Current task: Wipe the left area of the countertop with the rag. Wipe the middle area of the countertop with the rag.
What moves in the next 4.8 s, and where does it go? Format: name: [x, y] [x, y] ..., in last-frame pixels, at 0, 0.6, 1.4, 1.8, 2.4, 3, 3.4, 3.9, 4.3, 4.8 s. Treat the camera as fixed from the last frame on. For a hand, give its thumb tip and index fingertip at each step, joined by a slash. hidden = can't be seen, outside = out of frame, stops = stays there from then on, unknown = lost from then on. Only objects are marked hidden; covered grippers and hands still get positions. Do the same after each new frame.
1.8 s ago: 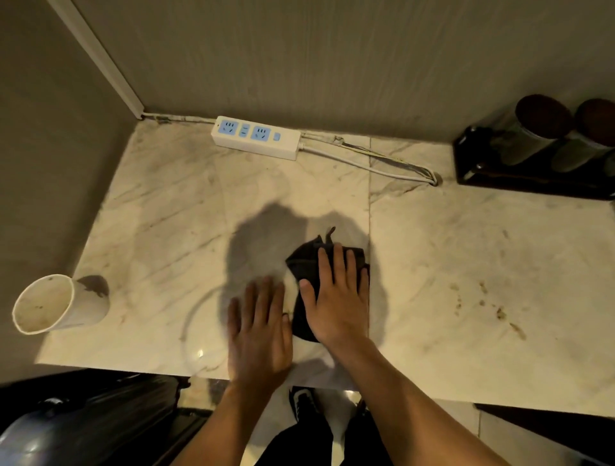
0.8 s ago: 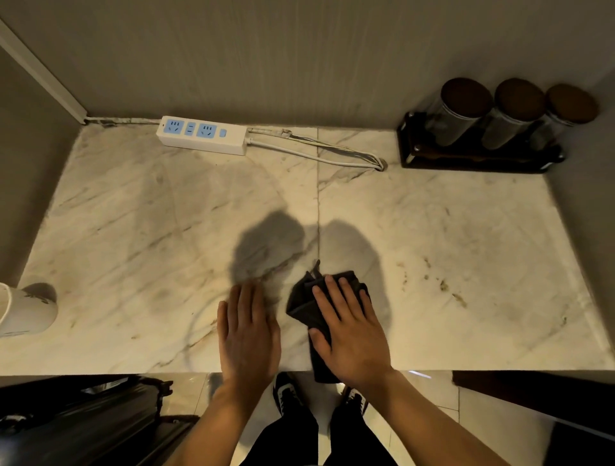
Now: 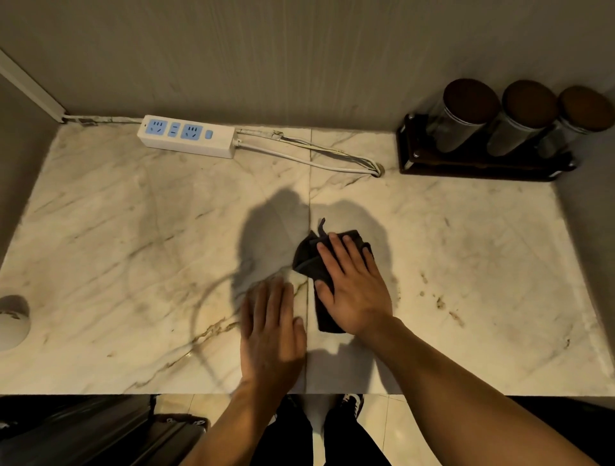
dark gray rag: [334, 277] [340, 221] [365, 232] [370, 260] [372, 312] [383, 348] [391, 319] [392, 291] [390, 264] [396, 217]
left hand: [296, 317]/[284, 286] [304, 318]/[293, 284] [303, 317]/[294, 284] [305, 317]/[294, 284] [305, 318]/[293, 283] [312, 308]/[298, 283] [325, 298]/[311, 274] [340, 291]/[321, 268] [342, 293]/[322, 268] [342, 296]/[321, 266]
right hand: [320, 279]/[324, 243] [324, 218]/[333, 188] [349, 224]/[374, 201] [350, 252]/[378, 228] [342, 304]/[378, 274] [362, 358]/[368, 313] [376, 329]/[371, 289] [378, 298]/[375, 260] [378, 267]/[376, 233] [382, 212]/[390, 184]

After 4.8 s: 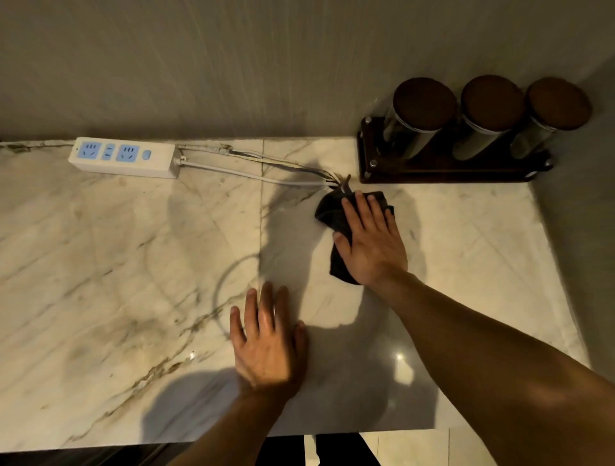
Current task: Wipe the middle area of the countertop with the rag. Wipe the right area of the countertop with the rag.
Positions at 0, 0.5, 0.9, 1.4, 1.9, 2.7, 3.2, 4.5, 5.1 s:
dark gray rag: [356, 233] [375, 237] [382, 270] [385, 317] [389, 359] [420, 361] [419, 315] [441, 225] [456, 277]
left hand: [297, 325]/[276, 292] [297, 326]/[276, 292] [296, 325]/[276, 294] [297, 325]/[276, 291] [298, 326]/[280, 293] [339, 325]/[323, 291] [349, 317]/[327, 283] stops
right hand: [339, 229]/[348, 196] [359, 231]/[387, 210] [368, 262]/[401, 244] [371, 307]/[408, 290] [372, 354]/[403, 325] [408, 372]/[396, 326] [409, 326]/[398, 283] [428, 218]/[455, 198] [446, 269]/[479, 254]

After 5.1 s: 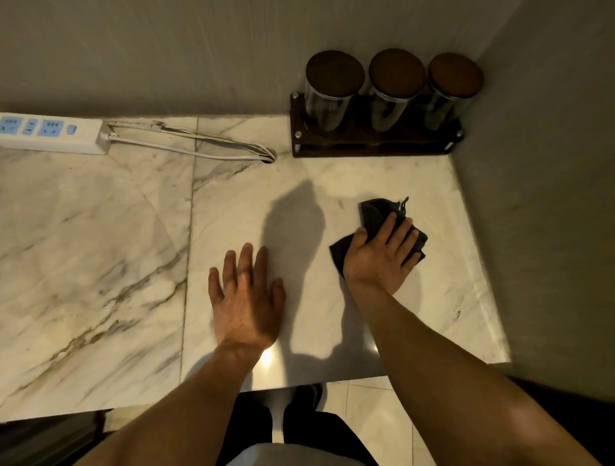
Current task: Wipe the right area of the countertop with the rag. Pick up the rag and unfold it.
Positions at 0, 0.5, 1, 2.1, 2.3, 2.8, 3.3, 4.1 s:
dark gray rag: [379, 240] [395, 308] [405, 324] [402, 208] [408, 195] [425, 195] [435, 231] [457, 316]
left hand: [276, 280]/[258, 251] [277, 281]/[259, 251] [294, 289]/[277, 261] [301, 288]/[275, 261] [301, 289]/[275, 262] [301, 289]/[276, 261] [302, 288]/[278, 259] [302, 294]/[283, 258]
right hand: [368, 232]/[399, 218] [380, 298]/[413, 281] [388, 323]/[394, 283] [387, 211]/[389, 178] [392, 192]/[400, 164] [416, 190]/[437, 170] [426, 227]/[449, 206] [452, 311]/[478, 289]

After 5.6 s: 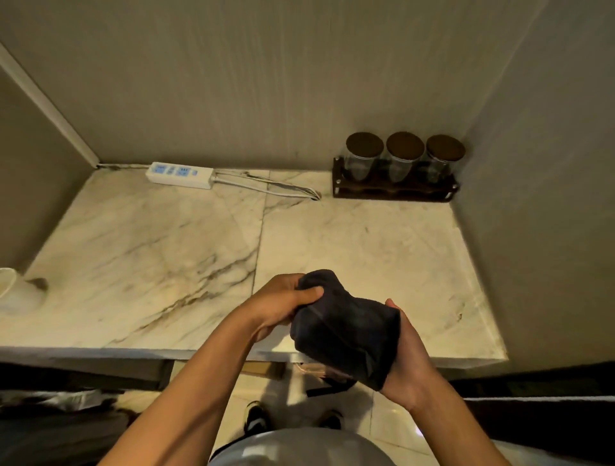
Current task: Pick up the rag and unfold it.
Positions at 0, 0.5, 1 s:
dark gray rag: [346, 330] [226, 301] [217, 294]
left hand: [316, 291]/[321, 290] [200, 310]/[205, 299] [188, 312]/[186, 305]
right hand: [378, 300]/[340, 310] [261, 290]/[248, 277] [242, 266]/[229, 258]

